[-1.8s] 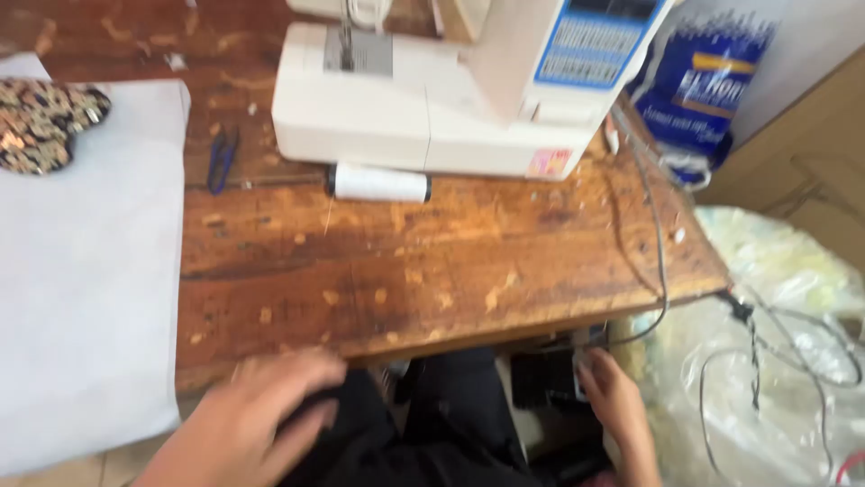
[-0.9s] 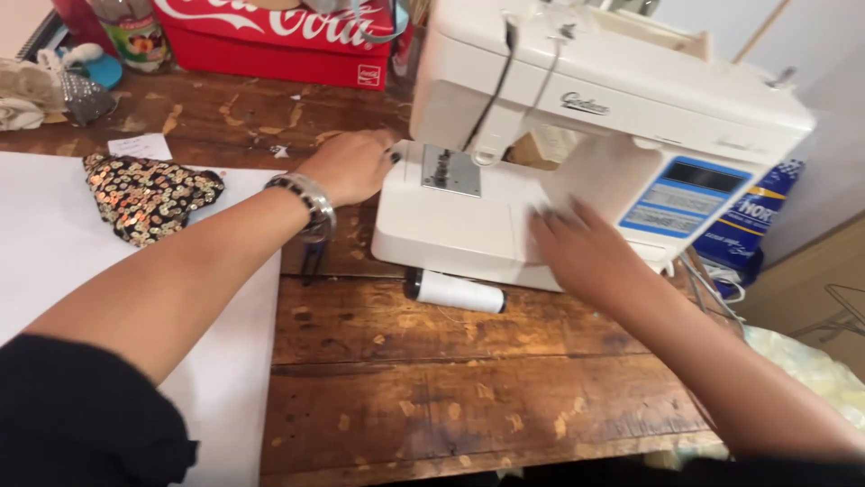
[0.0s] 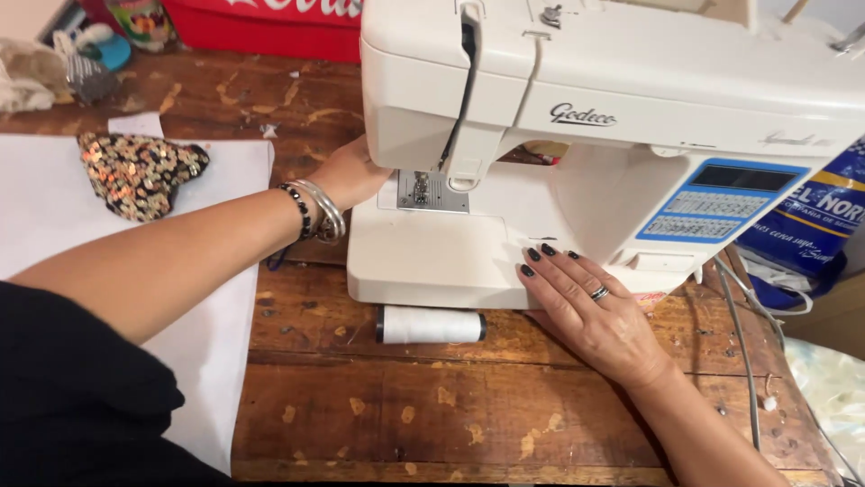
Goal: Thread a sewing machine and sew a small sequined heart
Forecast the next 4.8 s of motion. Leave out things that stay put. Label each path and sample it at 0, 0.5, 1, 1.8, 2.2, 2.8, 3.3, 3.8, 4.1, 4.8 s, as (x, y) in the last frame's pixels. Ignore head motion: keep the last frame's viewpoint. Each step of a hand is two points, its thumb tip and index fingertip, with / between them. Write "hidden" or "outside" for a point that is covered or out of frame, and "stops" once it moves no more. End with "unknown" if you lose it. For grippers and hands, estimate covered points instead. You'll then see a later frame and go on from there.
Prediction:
white sewing machine: (574, 162) (577, 188) stops
spool of white thread: (430, 326) (426, 362) (478, 374) outside hidden hidden outside outside stops
left hand: (407, 150)/(400, 145) (328, 277)/(347, 241) (457, 426)/(471, 342) (480, 263)/(502, 320) (647, 175)/(639, 191) outside outside outside outside outside/(559, 9)
right hand: (529, 305)/(523, 273) (466, 416)/(451, 382) (520, 382)/(538, 314) outside/(841, 124) unknown

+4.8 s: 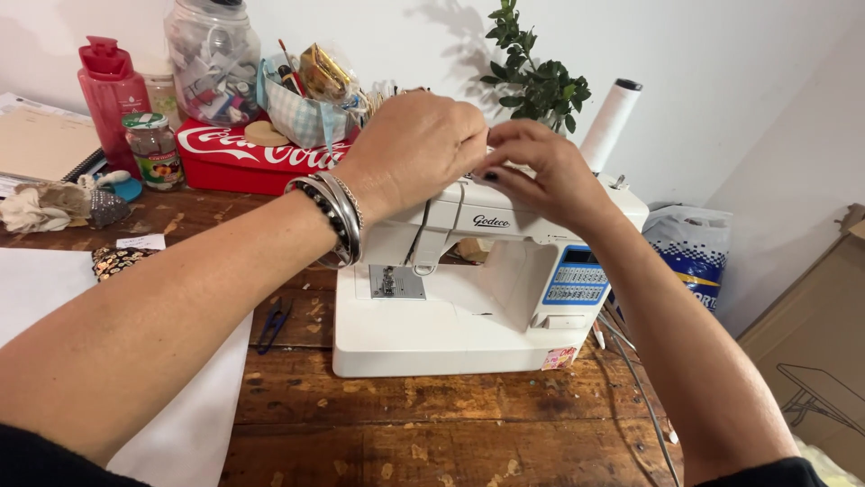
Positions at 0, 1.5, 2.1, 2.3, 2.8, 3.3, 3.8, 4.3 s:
left hand: (486, 132)/(454, 162) (409, 126)/(410, 110) (455, 106)/(446, 101) (435, 110)/(430, 97) (390, 127)/(415, 110) (460, 216)/(452, 183) (465, 234)/(455, 177) (401, 223)/(434, 170)
right hand: (489, 172)/(478, 168) (484, 172)/(495, 179) (445, 142)/(447, 135) (456, 126)/(460, 139) (453, 160)/(458, 161) (456, 150)/(461, 181) (820, 146)/(761, 141) (838, 308)/(782, 274)

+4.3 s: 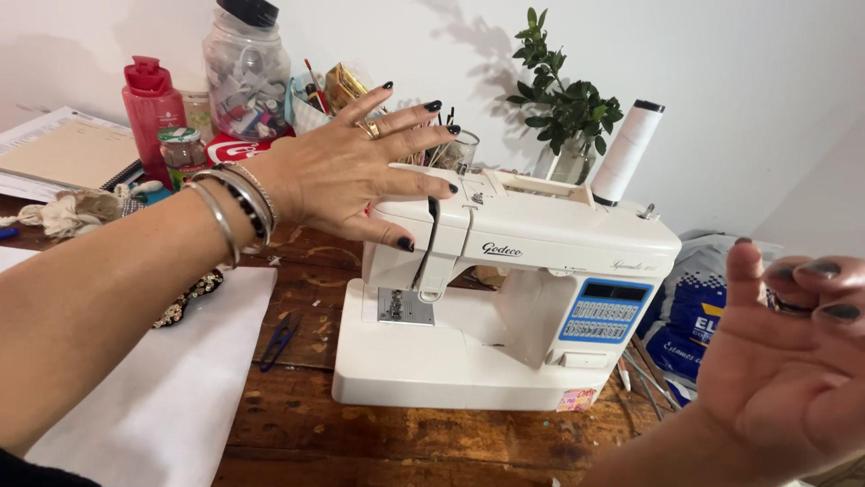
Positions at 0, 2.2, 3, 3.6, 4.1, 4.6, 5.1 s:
left hand: (410, 239)/(446, 187) (354, 169)/(349, 179) (587, 212)/(571, 239) (487, 214)/(483, 234) (407, 109)/(414, 124) (408, 140)/(385, 152) (487, 157)/(467, 178)
right hand: outside/(822, 313) (822, 424)/(780, 388) (814, 394)/(745, 356) (540, 224)/(490, 200) (534, 227)/(492, 189) (553, 226)/(502, 196) (557, 238)/(505, 184)

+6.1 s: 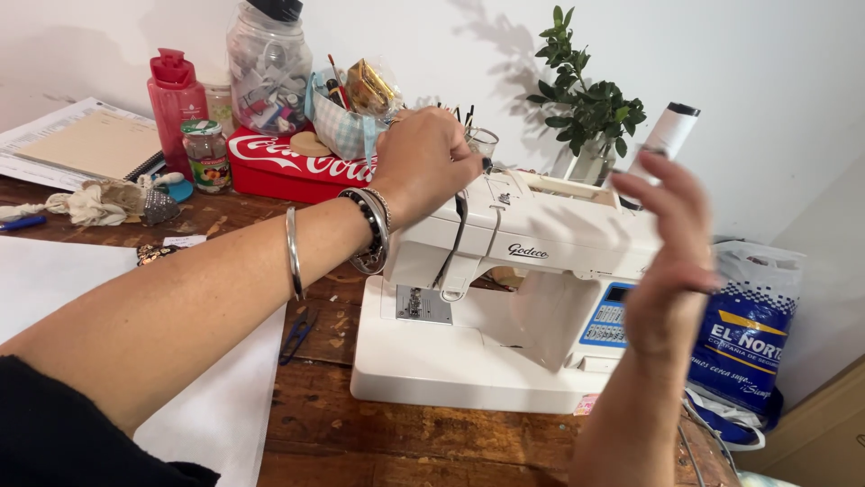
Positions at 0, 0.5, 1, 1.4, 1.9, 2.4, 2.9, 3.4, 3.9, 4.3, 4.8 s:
left hand: (475, 160)/(452, 180) (467, 162)/(454, 175) (483, 245)/(487, 205) (470, 243)/(485, 213) (469, 245)/(486, 206) (468, 252)/(498, 199) (443, 237)/(452, 184) (454, 218)/(451, 218) (485, 195)/(482, 193) (455, 173)/(455, 178) (488, 193)/(489, 201)
right hand: (716, 291)/(615, 186) (846, 344)/(702, 218) outside/(705, 220) (849, 352)/(689, 225) (836, 345)/(678, 222) (822, 343)/(671, 224) (683, 264)/(588, 205) (651, 252)/(578, 196) (595, 265)/(525, 200) (508, 264)/(491, 197) (618, 260)/(554, 176)

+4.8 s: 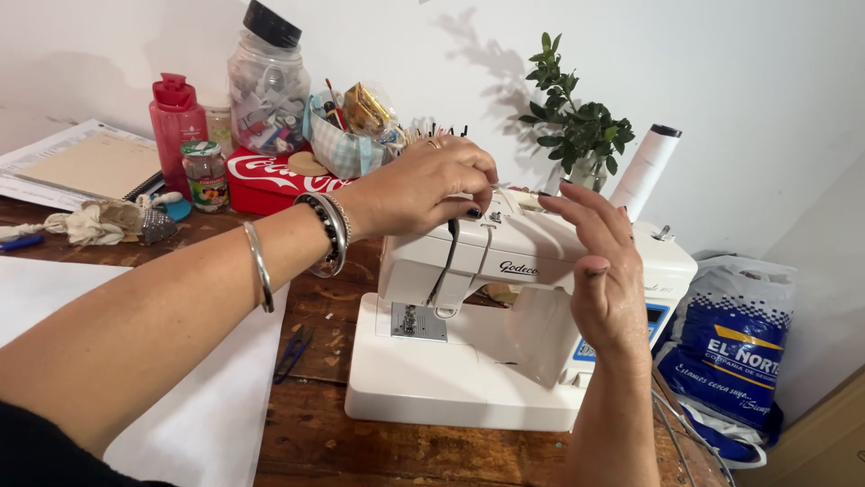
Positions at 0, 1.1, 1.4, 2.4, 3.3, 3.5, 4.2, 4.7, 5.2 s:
left hand: (481, 209)/(481, 216) (479, 210)/(472, 217) (475, 272)/(477, 236) (463, 281)/(477, 215) (462, 277)/(476, 225) (461, 277)/(477, 218) (478, 277)/(484, 241) (484, 302)/(504, 305) (456, 328)/(451, 358)
right hand: (603, 272)/(542, 192) (604, 274)/(543, 194) (537, 245)/(538, 199) (515, 235)/(513, 235) (485, 248)/(493, 225) (488, 238)/(485, 237) (659, 299)/(638, 296) (433, 460)/(439, 448) (438, 483)/(444, 467)

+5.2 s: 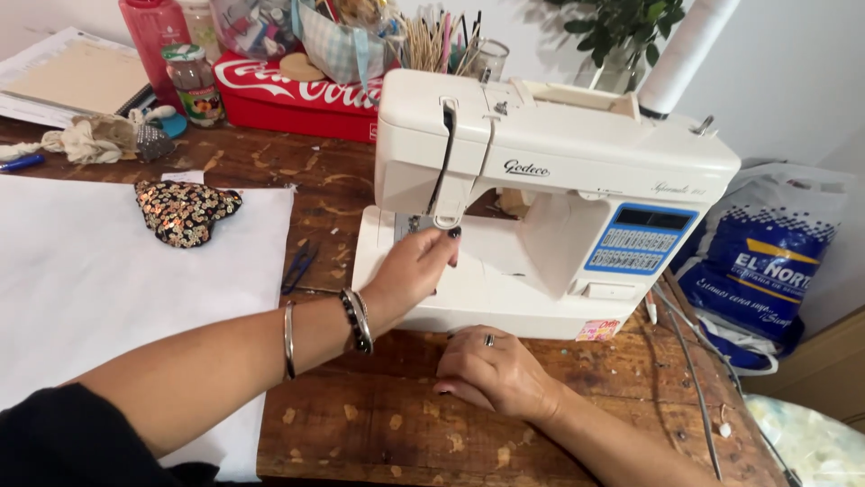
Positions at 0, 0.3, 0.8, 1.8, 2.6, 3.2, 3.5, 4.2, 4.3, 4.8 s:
left hand: (458, 237)/(453, 267) (449, 226)/(441, 257) (375, 203)/(388, 213) (445, 61)/(433, 109) (389, 225)/(381, 235) (383, 272)/(404, 283) (360, 190)/(344, 135) (373, 199)/(376, 158) (370, 197)/(377, 157) (370, 190)/(379, 157)
right hand: (435, 383)/(441, 369) (431, 407)/(438, 388) (696, 276)/(654, 266) (740, 174)/(706, 176) (743, 202)/(724, 201) (427, 249)/(408, 232) (466, 275)/(447, 258) (455, 291)/(438, 279) stops

